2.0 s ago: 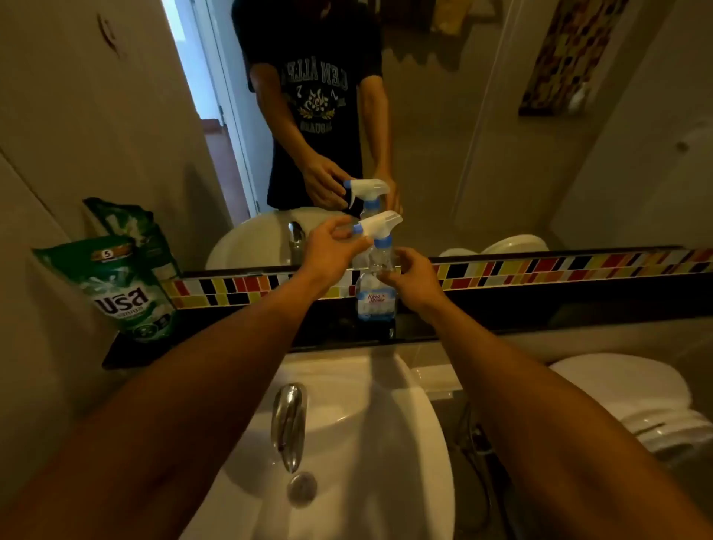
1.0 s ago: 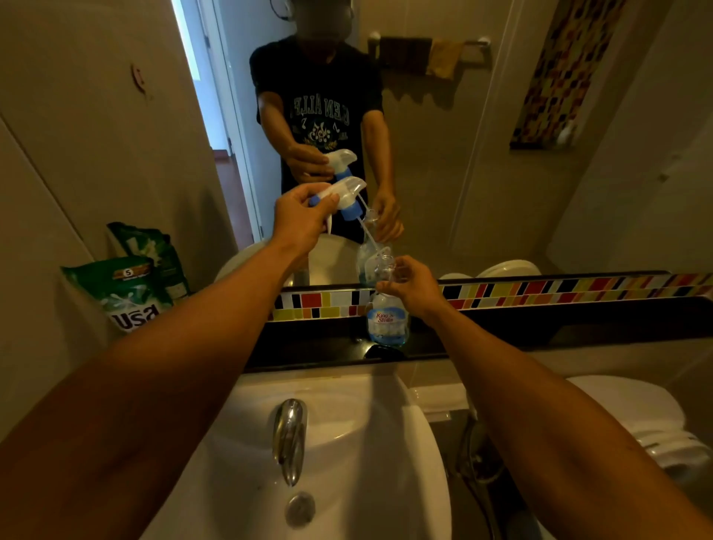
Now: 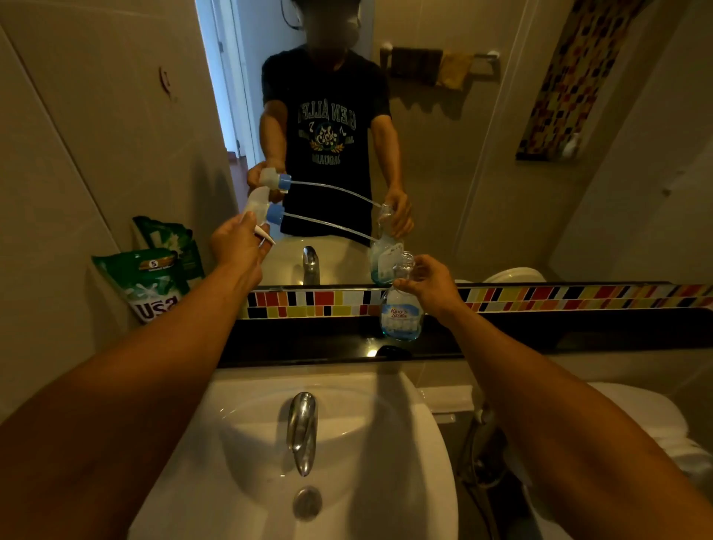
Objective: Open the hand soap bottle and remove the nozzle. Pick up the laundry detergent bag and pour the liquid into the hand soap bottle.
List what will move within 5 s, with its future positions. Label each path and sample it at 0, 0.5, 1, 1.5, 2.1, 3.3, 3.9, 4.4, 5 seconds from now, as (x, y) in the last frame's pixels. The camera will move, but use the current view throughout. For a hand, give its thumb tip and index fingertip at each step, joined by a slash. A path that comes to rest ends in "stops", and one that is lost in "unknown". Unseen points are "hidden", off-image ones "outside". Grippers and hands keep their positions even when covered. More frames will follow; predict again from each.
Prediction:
clear spray bottle with blue label: (402, 307) (374, 307) (344, 315) (342, 313) (348, 303) stops
white and blue spray nozzle: (262, 208) (280, 287) (291, 329) (290, 330) (285, 335) (285, 335) (285, 335) hidden hidden
green laundry detergent pouch: (147, 289) (147, 289) (147, 289) (147, 289) (147, 289) (165, 295) (221, 292) (288, 302) (304, 308)
left hand: (254, 214)/(256, 214) (277, 296)/(278, 291) (287, 338)/(285, 339) (282, 341)/(280, 341) (222, 323)/(218, 320) (138, 326)/(136, 305) (191, 298)/(191, 283) (257, 297)/(255, 270) (269, 299)/(271, 272)
right hand: (397, 283)/(402, 268) (372, 282)/(377, 266) (342, 293)/(341, 274) (338, 296)/(342, 273) (299, 304)/(302, 296) (198, 290)/(189, 292) (253, 286)/(250, 288) (318, 297)/(312, 284) (326, 315)/(329, 279)

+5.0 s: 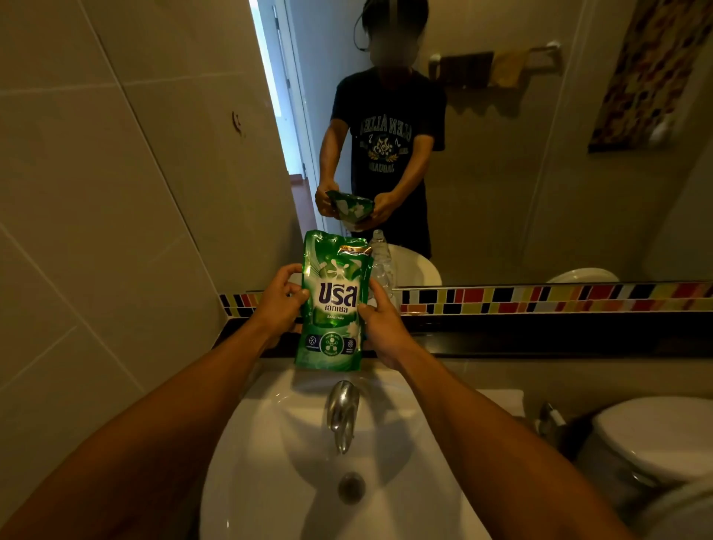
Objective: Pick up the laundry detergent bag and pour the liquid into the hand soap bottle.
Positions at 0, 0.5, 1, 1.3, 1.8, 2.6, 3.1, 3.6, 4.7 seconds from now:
green laundry detergent pouch: (334, 299) (334, 295) (331, 292) (328, 291) (328, 290) (327, 287) (325, 285) (323, 284) (321, 280)
left hand: (307, 292)/(308, 270) (308, 281)/(312, 261) (307, 275)/(311, 257) (308, 273)/(313, 255) (308, 270)/(315, 253) (309, 265)/(316, 250) (307, 263)/(316, 247) (306, 262)/(314, 246) (303, 258)/(310, 240)
right hand: (355, 307)/(359, 276) (351, 306)/(356, 283) (349, 307)/(353, 289) (346, 306)/(350, 289) (343, 304)/(349, 289) (343, 301)/(350, 286) (341, 301)/(348, 286) (337, 301)/(345, 285) (335, 297)/(344, 282)

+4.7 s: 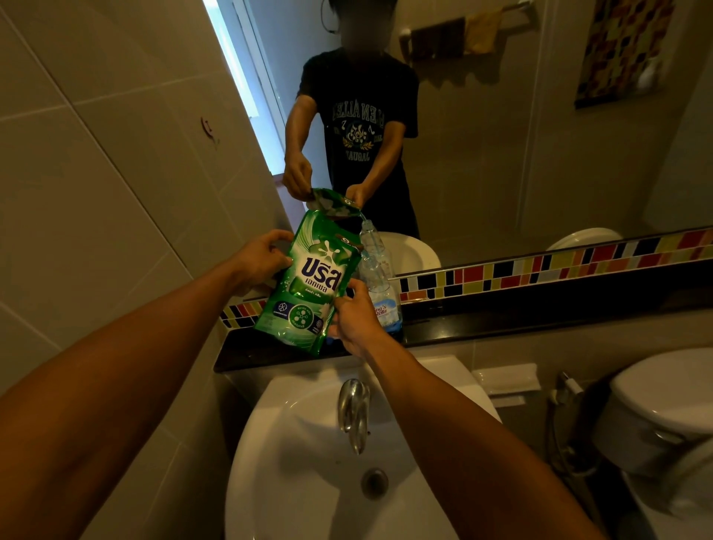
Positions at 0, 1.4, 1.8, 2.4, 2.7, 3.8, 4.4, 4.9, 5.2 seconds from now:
green laundry detergent pouch: (312, 282) (310, 279) (310, 280) (310, 278) (310, 278) (325, 290) (296, 302) (227, 311) (216, 311)
left hand: (289, 262)/(294, 241) (288, 259)/(294, 238) (289, 259)/(295, 237) (288, 256)/(295, 236) (289, 256)/(296, 236) (299, 279)/(303, 264) (273, 313)/(274, 307) (206, 325)/(209, 322) (200, 328)/(199, 322)
right hand: (328, 298)/(336, 280) (326, 295)/(332, 280) (327, 297)/(332, 280) (324, 295)/(333, 280) (324, 295)/(331, 282) (348, 302)/(350, 293) (333, 297)/(326, 297) (264, 304)/(256, 304) (251, 303)/(244, 300)

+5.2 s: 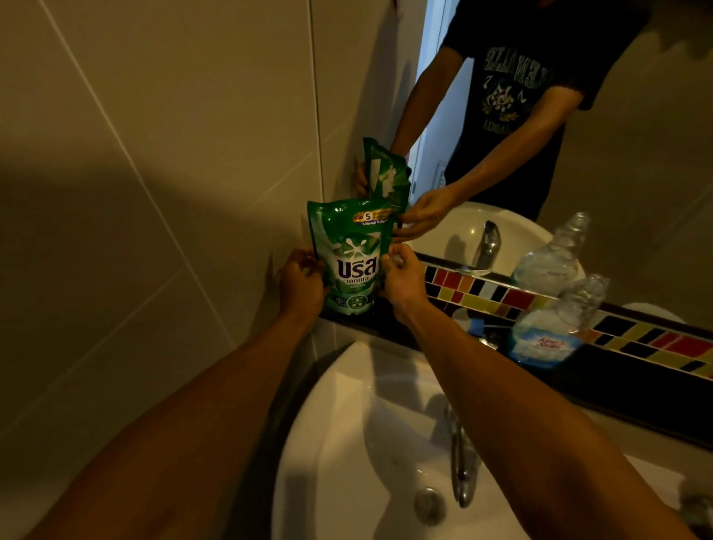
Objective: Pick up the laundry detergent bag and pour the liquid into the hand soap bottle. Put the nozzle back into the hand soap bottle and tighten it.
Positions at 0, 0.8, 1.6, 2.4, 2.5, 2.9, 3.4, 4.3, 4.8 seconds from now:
clear spray bottle with blue label: (554, 331) (554, 331) (554, 331) (588, 367) (600, 379) (633, 413) (637, 422) (603, 411) (597, 421)
white and blue spray nozzle: (468, 324) (468, 324) (472, 327) (447, 285) (444, 270) (445, 233) (457, 233) (644, 294) (663, 288)
left hand: (320, 266)/(322, 259) (336, 295)/(316, 284) (477, 331)/(463, 314) (450, 295)/(439, 284) (447, 281)/(433, 265) (448, 246)/(430, 218) (457, 248)/(439, 205) (626, 319)/(637, 252) (665, 316)/(650, 245)
right hand: (386, 258)/(379, 252) (395, 278)/(400, 266) (571, 320)/(615, 292) (609, 337)/(622, 322) (621, 345)/(630, 333) (636, 368)/(648, 351) (630, 382)/(639, 365) (609, 370)/(610, 325) (610, 368)/(610, 343)

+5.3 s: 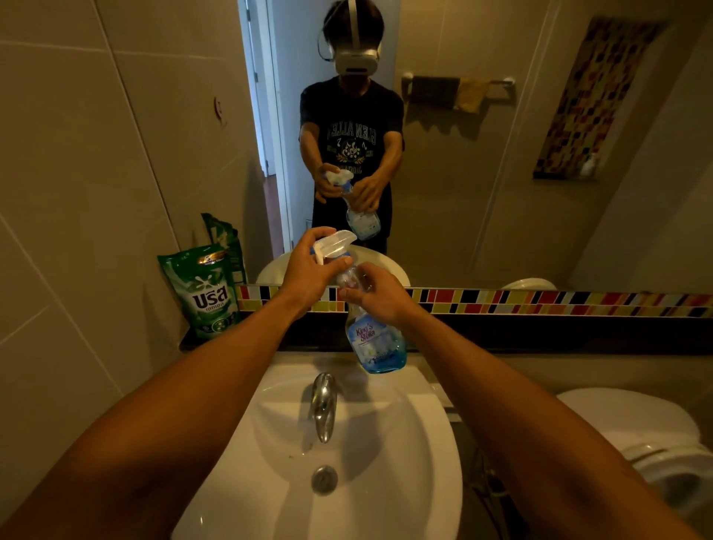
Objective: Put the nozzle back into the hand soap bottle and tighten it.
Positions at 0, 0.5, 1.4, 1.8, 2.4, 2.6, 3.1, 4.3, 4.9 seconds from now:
clear spray bottle with blue label: (372, 330) (374, 326) (375, 324) (375, 326) (373, 325) (373, 324) (372, 323) (370, 328) (390, 313)
white and blue spray nozzle: (335, 246) (341, 240) (346, 238) (346, 240) (343, 238) (344, 238) (343, 237) (345, 243) (391, 256)
left hand: (349, 260)/(333, 232) (355, 255)/(341, 227) (358, 251)/(345, 225) (353, 255)/(344, 226) (356, 252)/(342, 226) (353, 253)/(342, 225) (355, 252)/(342, 225) (357, 257)/(342, 225) (365, 312)/(357, 298)
right hand: (340, 289)/(347, 281) (344, 285)/(350, 274) (349, 282)/(350, 271) (348, 284)/(351, 274) (346, 282)/(349, 272) (345, 281)/(349, 272) (346, 282)/(349, 271) (346, 289)/(348, 279) (382, 292)/(385, 278)

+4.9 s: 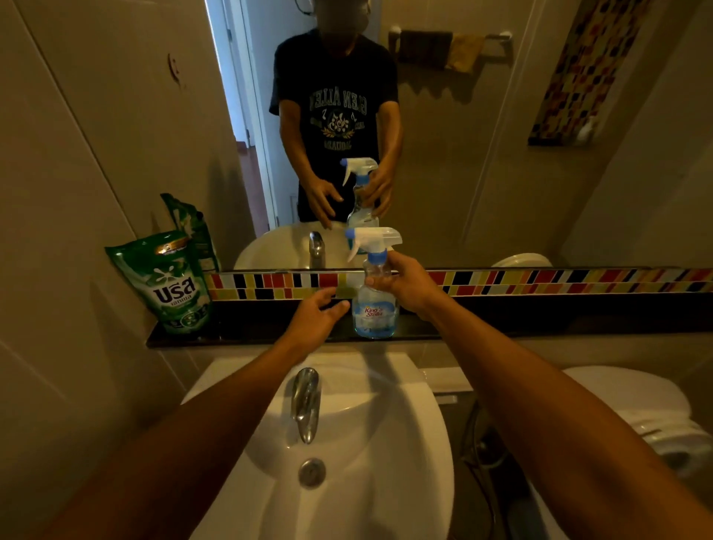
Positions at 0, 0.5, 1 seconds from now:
clear spray bottle with blue label: (375, 304) (391, 296) (391, 292)
white and blue spray nozzle: (375, 241) (393, 245) (393, 238)
left hand: (347, 305)/(339, 287) (386, 310)/(379, 288) (388, 307)/(379, 285)
right hand: (366, 281)/(369, 264) (387, 277)/(388, 257) (388, 272)/(390, 252)

